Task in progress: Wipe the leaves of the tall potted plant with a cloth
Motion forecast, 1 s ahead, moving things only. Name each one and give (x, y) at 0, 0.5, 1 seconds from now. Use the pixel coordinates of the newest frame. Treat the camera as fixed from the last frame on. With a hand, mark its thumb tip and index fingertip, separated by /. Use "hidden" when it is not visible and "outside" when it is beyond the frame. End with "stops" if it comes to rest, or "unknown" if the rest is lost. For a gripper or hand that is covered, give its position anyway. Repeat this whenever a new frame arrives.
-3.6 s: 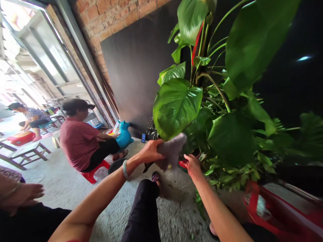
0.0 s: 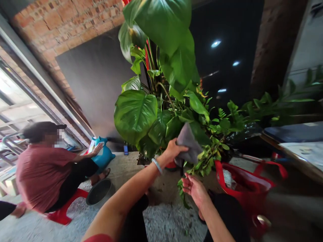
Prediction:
gray and yellow cloth: (189, 145) (199, 133) (204, 153)
left hand: (189, 149)/(184, 143) (198, 140)/(193, 135) (201, 151)/(197, 142)
right hand: (187, 176)/(186, 175) (214, 176)/(209, 173) (212, 170)/(209, 171)

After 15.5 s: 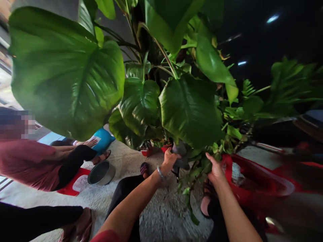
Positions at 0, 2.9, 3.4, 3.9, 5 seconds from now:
gray and yellow cloth: (181, 155) (175, 172) (178, 185) (186, 193) (183, 213)
left hand: (181, 154)/(177, 149) (170, 177)/(170, 166) (172, 187)/(174, 176) (181, 198)/(180, 186) (175, 229)/(178, 207)

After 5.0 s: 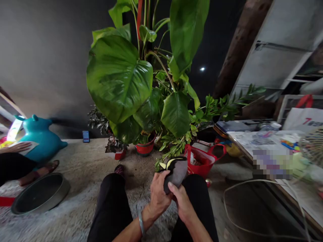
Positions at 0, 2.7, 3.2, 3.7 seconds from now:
gray and yellow cloth: (175, 173) (152, 138) (147, 146) (159, 168)
left hand: (170, 188)/(171, 172) (132, 144)/(134, 149) (132, 143)/(133, 149) (130, 143)/(133, 146)
right hand: (170, 181)/(169, 176) (146, 144)/(153, 139) (148, 147)/(151, 145) (159, 165)/(162, 164)

